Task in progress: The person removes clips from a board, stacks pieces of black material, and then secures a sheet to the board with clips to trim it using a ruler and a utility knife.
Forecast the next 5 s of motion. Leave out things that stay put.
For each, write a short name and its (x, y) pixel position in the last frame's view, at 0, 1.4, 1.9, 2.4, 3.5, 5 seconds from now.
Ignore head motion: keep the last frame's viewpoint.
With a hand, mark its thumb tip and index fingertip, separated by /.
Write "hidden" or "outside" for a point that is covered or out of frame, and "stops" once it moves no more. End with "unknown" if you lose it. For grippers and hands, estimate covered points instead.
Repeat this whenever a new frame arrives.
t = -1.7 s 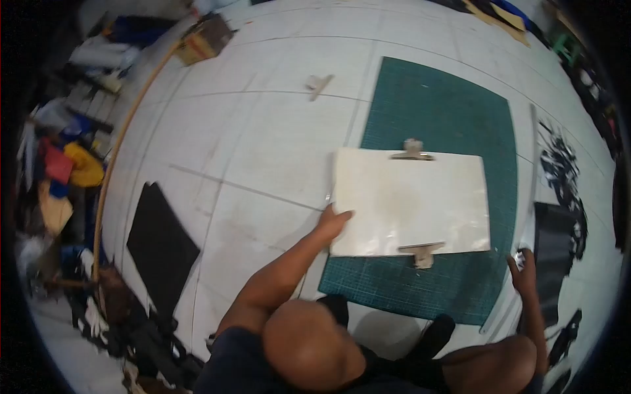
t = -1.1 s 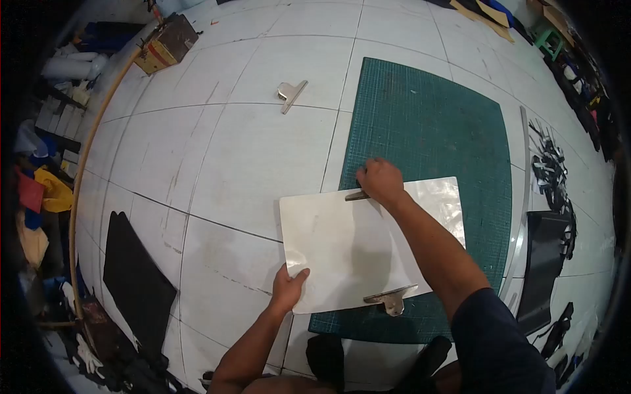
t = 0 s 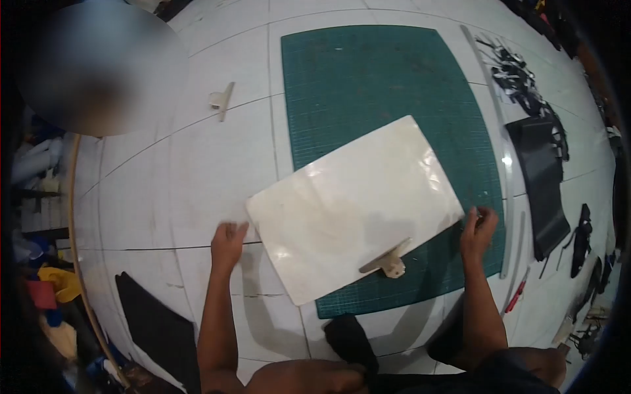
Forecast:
cream template board: (355, 207) (355, 207) (355, 207) (355, 207) (355, 207) (557, 297)
bronze bulldog clip: (480, 217) (479, 230) stops
metal bulldog clip: (387, 261) (387, 261) (387, 261) (396, 261) hidden (481, 298)
silver bulldog clip: (222, 100) (398, 261) (502, 275) (502, 286) stops
left hand: (246, 226)/(234, 225) (408, 272)/(407, 268) (295, 238)/(271, 224) (293, 261)/(273, 250) (291, 262)/(272, 250) (280, 251)/(279, 249)
right hand: (473, 209)/(481, 209) (406, 250)/(412, 236) (509, 266)/(510, 271) (391, 272)/(398, 274) (463, 232)/(473, 221) (541, 343)/(540, 339)

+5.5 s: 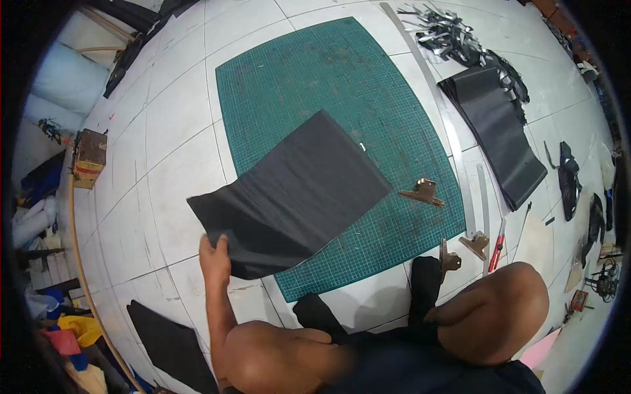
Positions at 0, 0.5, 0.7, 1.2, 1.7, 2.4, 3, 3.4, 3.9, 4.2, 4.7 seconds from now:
trimmed black sheet stack: (301, 197) (323, 177) (316, 176) (315, 176) (307, 174) (316, 176) (331, 164) (329, 166) (327, 169) stops
folded black sheets with gray edge: hidden hidden hidden hidden (273, 393) (273, 393) (273, 393) (293, 391) outside (159, 385) (178, 341)
left hand: (224, 235)/(222, 231) (298, 154)/(280, 146) (334, 157)/(312, 155) (287, 204)/(272, 203) (301, 209)/(273, 206) (302, 209)/(274, 201) outside outside outside outside (191, 359)/(195, 357)
right hand: (467, 319)/(462, 309) (530, 226)/(541, 219) (511, 211)/(520, 201) (390, 177)/(390, 162) (337, 151)/(349, 145) (363, 155)/(360, 150) (357, 157)/(371, 142) (359, 157)/(365, 145) (358, 162)/(366, 149) (358, 165)/(367, 150) (351, 168)/(366, 158)

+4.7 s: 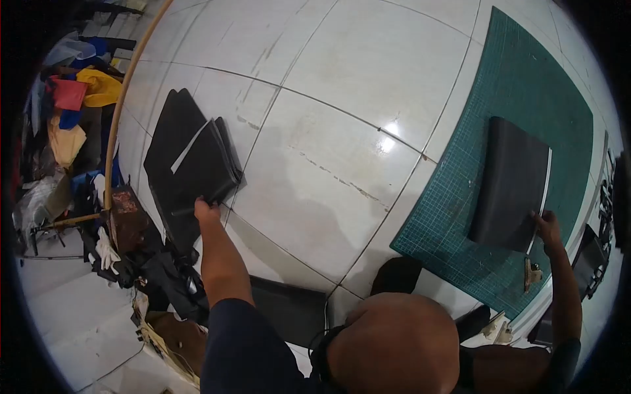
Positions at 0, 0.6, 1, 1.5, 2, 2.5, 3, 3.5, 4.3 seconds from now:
trimmed black sheet stack: (512, 185) (511, 183) (510, 184) (512, 181) (513, 181) (512, 184) (514, 188) (510, 221) (214, 283)
folded black sheet bundle: (288, 308) (288, 308) (286, 309) (285, 311) (268, 295) (248, 270) (266, 305) stops
left hand: (198, 195)/(202, 196) (255, 326)/(242, 326) (253, 300)/(246, 286) (256, 301)/(246, 288) (239, 282)/(234, 269) (219, 248)/(208, 236) (348, 214)/(345, 200) (485, 211)/(484, 217) (219, 314)/(215, 300)
right hand: (535, 213)/(539, 215) (537, 210)/(541, 205) (535, 213)/(540, 208) (535, 211)/(541, 206) (536, 211)/(540, 207) (537, 211)/(538, 208) (538, 214)/(538, 201) (541, 244)/(542, 223) (249, 292)/(234, 253)

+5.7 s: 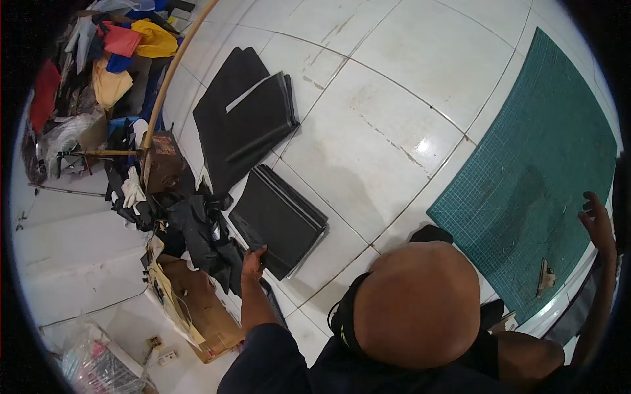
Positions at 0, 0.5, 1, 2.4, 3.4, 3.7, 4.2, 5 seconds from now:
long black sheet stack: hidden (582, 307) (582, 307) (574, 316) hidden hidden (570, 176) (533, 176)
left hand: (265, 245)/(259, 244) (281, 217)/(270, 215) unknown
right hand: (584, 217)/(587, 195) (585, 272)/(594, 257) unknown

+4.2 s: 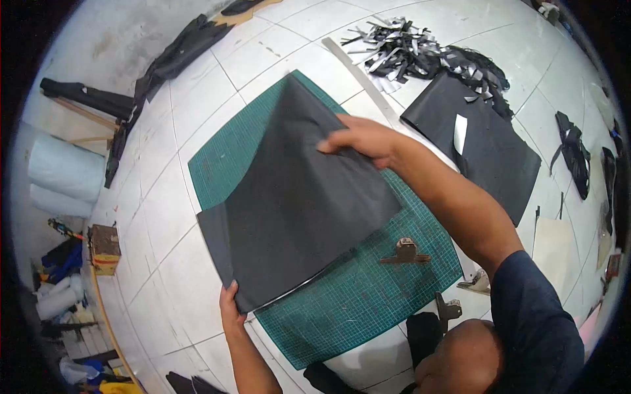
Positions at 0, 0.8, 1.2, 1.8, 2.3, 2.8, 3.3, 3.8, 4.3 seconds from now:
long black sheet stack: (296, 207) (313, 229) (312, 229) (309, 230) (313, 230) (284, 222) (311, 231) stops
silver-gray scrap strip: (460, 133) (459, 128) (458, 71) (453, 75) stops
left hand: (236, 282)/(239, 273) (245, 282)/(238, 284) (245, 282)/(239, 283) (240, 281)/(243, 284) (229, 269)/(231, 270) (179, 238)/(188, 238) (244, 284)/(246, 286) stops
right hand: (322, 150)/(310, 138) (458, 153)/(459, 147) (461, 85)/(467, 81) (359, 166)/(375, 162) (359, 178)/(372, 169) (362, 167)/(365, 168) (357, 177)/(367, 168) (357, 181)/(367, 172) (355, 183)/(369, 174)

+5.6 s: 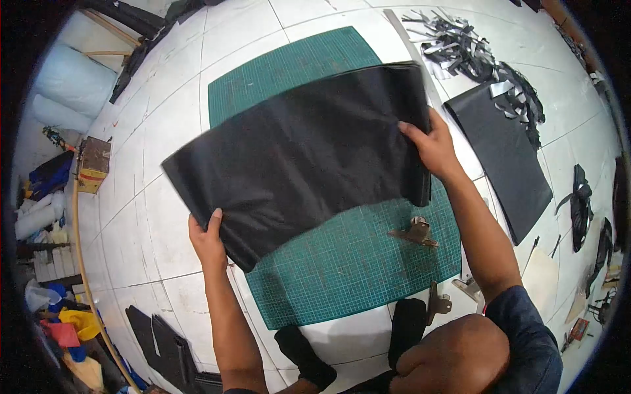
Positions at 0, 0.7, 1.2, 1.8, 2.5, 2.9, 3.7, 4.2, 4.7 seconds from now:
cream template board: (542, 276) (542, 276) (542, 276) (542, 276) (542, 276) (539, 314) (538, 284) hidden (424, 108)
long black sheet stack: (306, 158) (316, 153) (328, 173) stops
left hand: (218, 209)/(211, 203) (227, 210)/(216, 203) (247, 190)/(242, 192) (250, 193)/(229, 192) (249, 209)/(235, 208) (251, 208)/(239, 206) (244, 211)/(237, 206) (245, 204)/(230, 199) (252, 179)/(263, 177)
right hand: (402, 125)/(405, 112) (426, 130)/(433, 120) (394, 130)/(406, 124) (400, 128)/(417, 116) (506, 346)/(501, 366) (493, 355)/(484, 361) (546, 330)/(547, 335) unknown

